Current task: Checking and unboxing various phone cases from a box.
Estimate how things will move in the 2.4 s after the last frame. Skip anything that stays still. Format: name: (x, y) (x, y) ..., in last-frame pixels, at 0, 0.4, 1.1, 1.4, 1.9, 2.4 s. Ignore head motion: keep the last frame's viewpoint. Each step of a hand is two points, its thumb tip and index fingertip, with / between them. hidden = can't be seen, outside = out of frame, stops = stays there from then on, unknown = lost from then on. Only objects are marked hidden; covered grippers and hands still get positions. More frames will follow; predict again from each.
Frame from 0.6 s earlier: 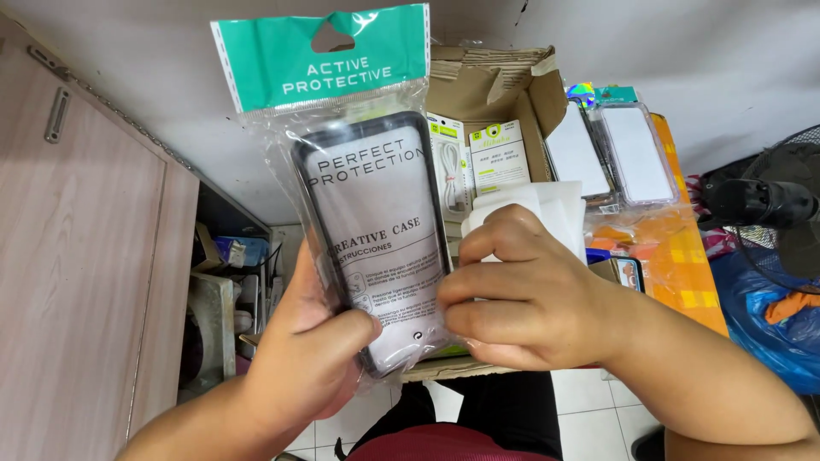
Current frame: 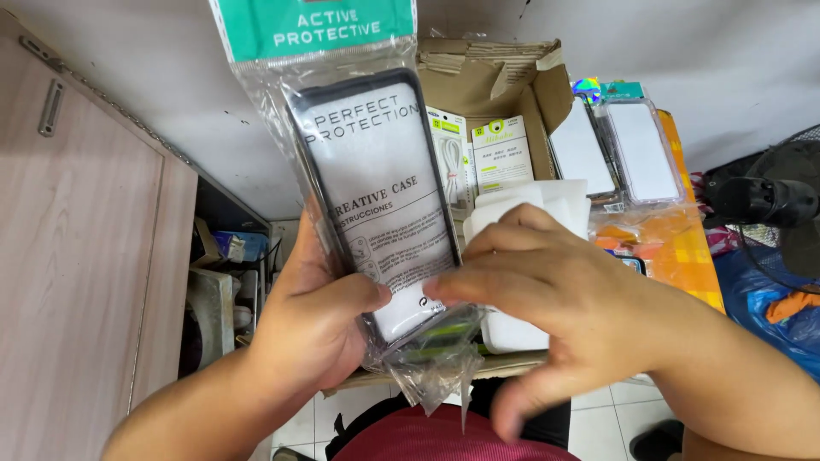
clear plastic bag with teal header: (354, 173) (352, 201) (372, 214) (376, 206) (370, 204) (401, 201)
black-rimmed phone case with white insert: (375, 207) (374, 213) (416, 271) (448, 332) (510, 376) (561, 311)
left hand: (378, 297)/(362, 167) (370, 247)/(368, 171) (320, 194)/(372, 155) (320, 184)/(364, 138) (317, 175)/(350, 133) (349, 160)/(389, 128)
right hand: (493, 408)/(449, 293) (476, 341)/(452, 319) (498, 391)/(478, 355) (539, 452)/(521, 421) outside/(655, 458) (623, 378)/(628, 379)

